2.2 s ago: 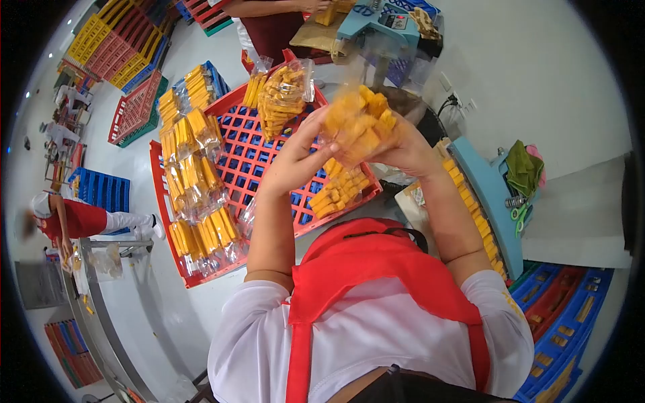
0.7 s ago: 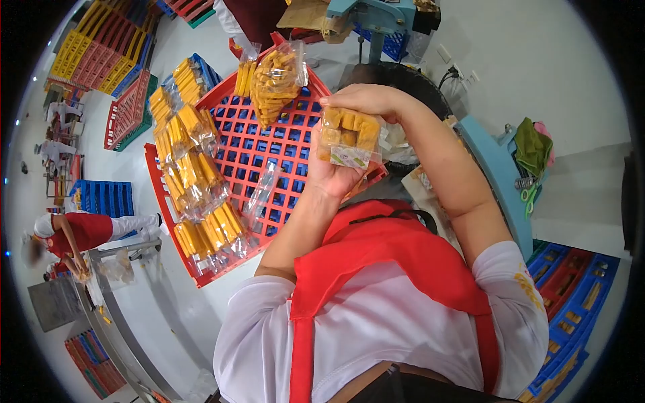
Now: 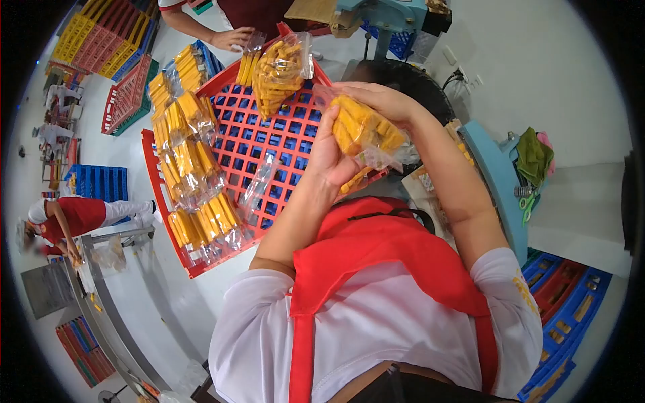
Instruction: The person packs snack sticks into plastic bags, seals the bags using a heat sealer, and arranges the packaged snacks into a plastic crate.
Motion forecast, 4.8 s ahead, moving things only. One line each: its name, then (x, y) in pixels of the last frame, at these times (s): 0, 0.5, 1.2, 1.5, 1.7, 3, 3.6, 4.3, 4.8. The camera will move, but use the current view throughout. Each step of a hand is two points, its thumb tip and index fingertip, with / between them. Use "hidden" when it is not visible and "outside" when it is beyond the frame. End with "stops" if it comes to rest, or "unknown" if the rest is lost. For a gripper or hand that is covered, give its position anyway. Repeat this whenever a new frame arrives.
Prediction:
clear bag of yellow snack sticks: (365, 129) (309, 148) (323, 155) (318, 155) (317, 153) (342, 138) stops
clear bag of yellow snack sticks: (222, 216) (222, 216) (217, 217) (220, 215) (220, 213) (268, 95) (223, 144) (249, 118) (272, 124)
left hand: (337, 107)/(366, 101) (274, 157)/(298, 146) (226, 235)/(226, 235) (235, 222)/(225, 225) (241, 225)/(226, 233) (281, 104)/(253, 87) (214, 167)/(198, 129) (241, 142)/(206, 109) (296, 156)/(246, 118)
right hand: (345, 91)/(332, 88) (329, 105)/(327, 101) (324, 150)/(323, 140) (327, 147)/(331, 131) (332, 146)/(334, 129) (302, 133)/(296, 81) (262, 167)/(241, 132) (297, 112)/(275, 99) (305, 130)/(282, 93)

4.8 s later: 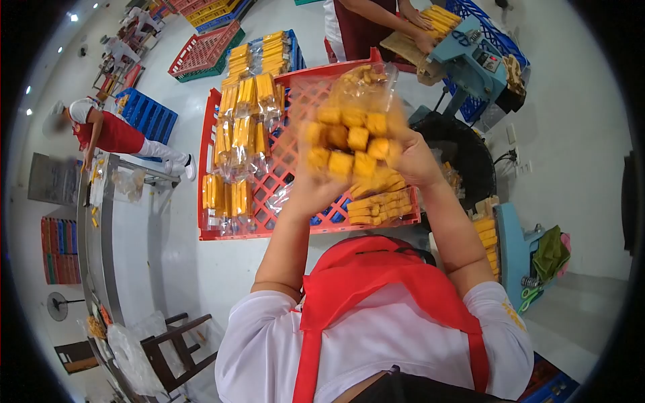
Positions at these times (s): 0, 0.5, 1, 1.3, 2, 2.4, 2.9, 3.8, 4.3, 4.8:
clear bag of yellow snack sticks: (351, 141) (368, 175) (360, 163) (360, 171) (353, 148) (356, 175) (355, 139) (375, 151) stops
left hand: (360, 177)/(330, 126) (329, 143)/(360, 131) (344, 149)/(369, 144) (346, 148)/(373, 141) (340, 136)/(364, 130) (340, 144)/(366, 142) (279, 168)/(299, 166) (333, 163)/(337, 166) (385, 159)/(386, 162) (411, 221)/(416, 205)
right hand: (376, 159)/(369, 120) (341, 128)/(333, 98) (341, 138)/(338, 151) (341, 133)/(337, 143) (370, 114)/(364, 111) (387, 108)/(379, 107) (373, 120)/(372, 125) (418, 164)/(426, 154) (488, 298)/(487, 292) (550, 300)/(558, 291)

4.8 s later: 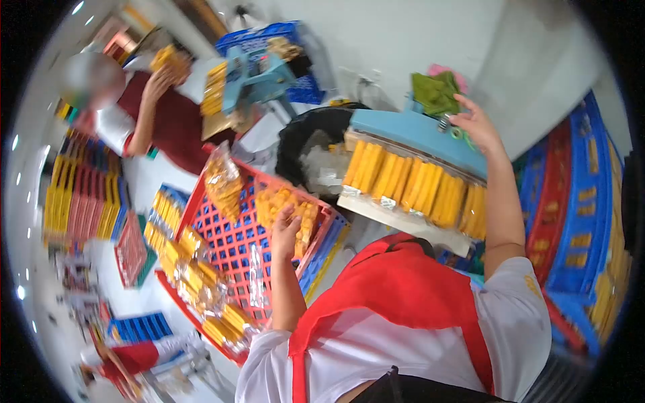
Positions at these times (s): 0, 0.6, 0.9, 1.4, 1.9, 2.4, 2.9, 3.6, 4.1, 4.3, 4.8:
labeled bag of yellow snack sticks: (363, 166) (363, 166) (363, 166) (363, 166) (359, 183) (363, 178) (361, 174) (348, 165) (346, 168) (347, 172) (350, 175)
labeled bag of yellow snack sticks: (391, 177) (391, 177) (391, 177) (391, 177) (391, 177) (391, 177) (391, 177) (377, 178) (376, 185) (382, 189) (385, 193)
left hand: (299, 217)/(294, 205) (288, 289)/(296, 291) (298, 240)/(301, 235) (339, 192)/(337, 183) (367, 172)/(358, 145) (377, 168)/(366, 144) (375, 169)/(356, 138) (357, 172)/(336, 141) (353, 177)/(330, 145) (356, 180)/(331, 149) (358, 184)/(335, 152)
right hand: (454, 114)/(456, 101) (375, 128)/(375, 118) (368, 176)/(368, 152) (352, 155)/(358, 139) (369, 166)/(373, 154) (418, 168)/(426, 158) (405, 164)/(412, 152) (383, 158)/(393, 155) (382, 164)/(388, 156) (388, 169)/(393, 160) (442, 181)/(449, 172)

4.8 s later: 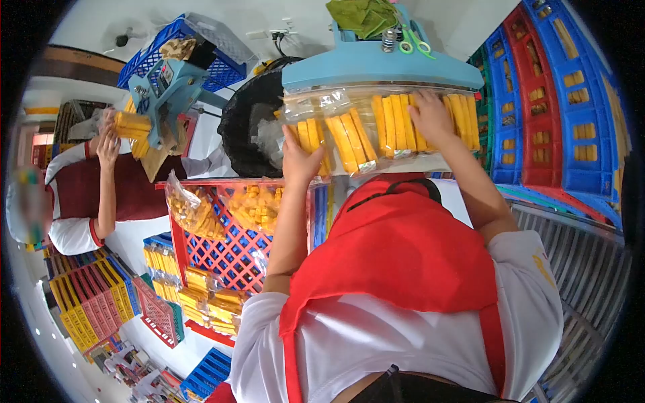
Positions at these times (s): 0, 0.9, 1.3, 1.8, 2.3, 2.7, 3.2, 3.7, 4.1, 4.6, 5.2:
labeled bag of yellow snack sticks: (308, 142) (306, 143) (306, 144) (321, 141) (320, 141) (321, 139) (313, 138) (315, 144) (316, 146) (321, 144) (321, 150)
labeled bag of yellow snack sticks: (394, 124) (396, 128) (387, 138) (392, 131) stops
clear pack of yellow snack sticks: (463, 120) (463, 120) (463, 120) (463, 120) (463, 120) (462, 117) (462, 123) (566, 173) (623, 153) hidden hidden
right hand: (412, 105)/(416, 92) (391, 109)/(395, 94) (374, 115)/(381, 96) (415, 102)/(429, 87) (423, 110)/(436, 88) (450, 121)/(462, 94) (453, 145)/(477, 117) (552, 219)/(587, 165) unknown

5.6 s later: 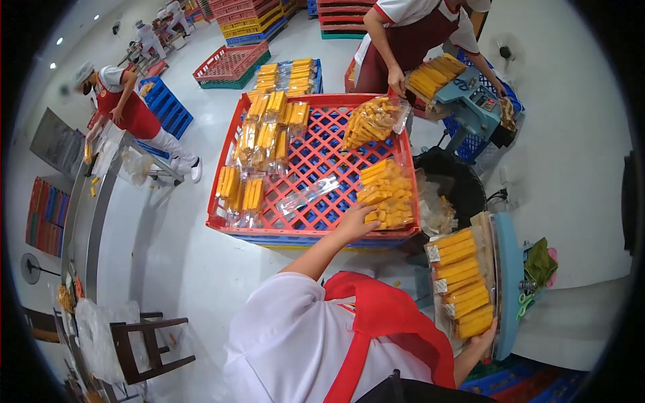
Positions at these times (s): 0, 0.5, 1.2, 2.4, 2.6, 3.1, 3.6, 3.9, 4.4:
labeled bag of yellow snack sticks: (453, 247) (453, 247) (453, 247) (453, 247) (453, 247) (453, 247) (453, 246) (452, 240) (474, 271)
labeled bag of yellow snack sticks: (459, 274) (459, 274) (459, 274) (459, 274) (459, 274) (459, 274) (459, 274) (459, 274) (448, 282)
labeled bag of yellow snack sticks: (467, 299) (467, 299) (467, 299) (467, 299) (467, 299) (467, 299) (467, 299) (458, 302) (452, 305)
clear pack of yellow snack sticks: (475, 321) (477, 322) (476, 324) (471, 330) (476, 333) (466, 359) (477, 338) (480, 304) (475, 301)
left hand: (378, 223)/(374, 207) (392, 228)/(391, 212) (403, 240)/(405, 228) (444, 257)/(451, 244) (443, 259)/(450, 247) (434, 259)/(440, 245) (452, 241)/(446, 229) (449, 233)/(449, 233) (475, 268)/(475, 263)
right hand: (497, 316)/(488, 312) (499, 317)/(490, 311) (495, 321)/(493, 317) (473, 320)/(492, 318) (478, 326)/(494, 316) (470, 358)/(479, 339) (473, 337)/(501, 323) (480, 299)/(500, 298) (488, 306)/(480, 294)

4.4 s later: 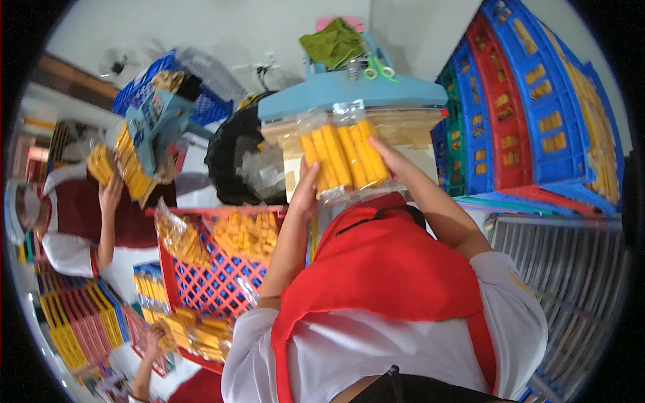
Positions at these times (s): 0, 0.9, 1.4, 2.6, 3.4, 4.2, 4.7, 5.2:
labeled bag of yellow snack sticks: (322, 158) (458, 169) hidden (587, 61) (573, 58) (580, 62) (577, 60) (571, 56)
labeled bag of yellow snack sticks: (336, 189) (460, 163) hidden (583, 87) (572, 85) (578, 87) (575, 86) (570, 83)
labeled bag of yellow snack sticks: (367, 171) (485, 168) hidden (582, 76) (582, 76) (582, 76) (579, 76) (585, 51)
clear pack of yellow snack sticks: (363, 150) (578, 179) hidden hidden (579, 60) (593, 77) stops
left hand: (317, 163)/(315, 152) (406, 198)/(472, 141) unknown
right hand: (369, 137)/(354, 142) (535, 218)/(577, 142) unknown

